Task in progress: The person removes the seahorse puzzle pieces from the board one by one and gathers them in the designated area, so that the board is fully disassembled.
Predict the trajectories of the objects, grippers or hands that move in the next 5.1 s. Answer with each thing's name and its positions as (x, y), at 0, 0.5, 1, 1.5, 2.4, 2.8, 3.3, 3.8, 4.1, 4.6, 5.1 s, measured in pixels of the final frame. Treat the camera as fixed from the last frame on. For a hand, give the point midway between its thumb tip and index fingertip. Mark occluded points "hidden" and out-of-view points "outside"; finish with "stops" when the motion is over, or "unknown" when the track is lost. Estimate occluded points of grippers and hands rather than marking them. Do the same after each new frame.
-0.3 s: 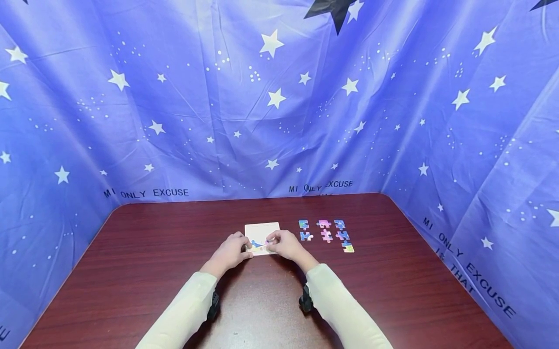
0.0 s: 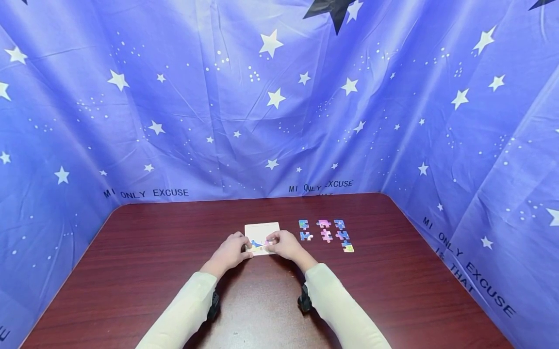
pink puzzle piece: (265, 246) (264, 247) (264, 247) (265, 247) (266, 246) (271, 244) (278, 245) (286, 244) (291, 244) (299, 245) (307, 246)
right hand: (270, 246) (270, 248) (270, 248) (270, 248) (271, 245) (276, 244) (286, 245) (294, 246) (298, 246) (306, 246) (315, 247)

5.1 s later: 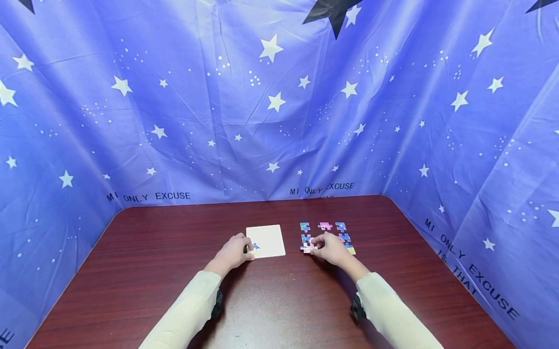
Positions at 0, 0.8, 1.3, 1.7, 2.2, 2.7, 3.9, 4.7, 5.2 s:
pink puzzle piece: (308, 248) (321, 250) (327, 250) (331, 251) stops
right hand: (316, 249) (329, 251) (334, 252) (338, 252) (340, 253) (338, 252) (339, 253) (331, 249) (316, 248)

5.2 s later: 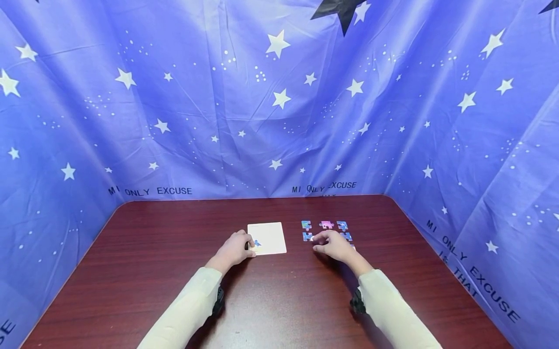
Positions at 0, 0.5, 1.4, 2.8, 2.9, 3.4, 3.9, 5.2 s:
blue and yellow puzzle piece: (257, 245) (257, 245) (257, 245) (256, 246) (256, 246) (255, 245) (257, 244) (281, 243)
right hand: (318, 246) (300, 247) (273, 245) (262, 248) (262, 248) (262, 248) (264, 247) (287, 244)

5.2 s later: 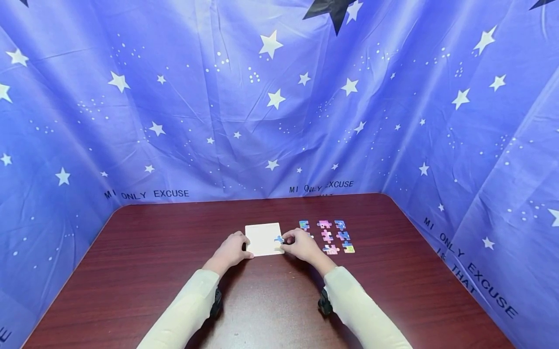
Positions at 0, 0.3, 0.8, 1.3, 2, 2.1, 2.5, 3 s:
blue and yellow puzzle piece: (279, 243) (283, 243) (289, 244) (296, 246) (305, 249) stops
right hand: (285, 245) (288, 246) (295, 246) (303, 248) (312, 251) stops

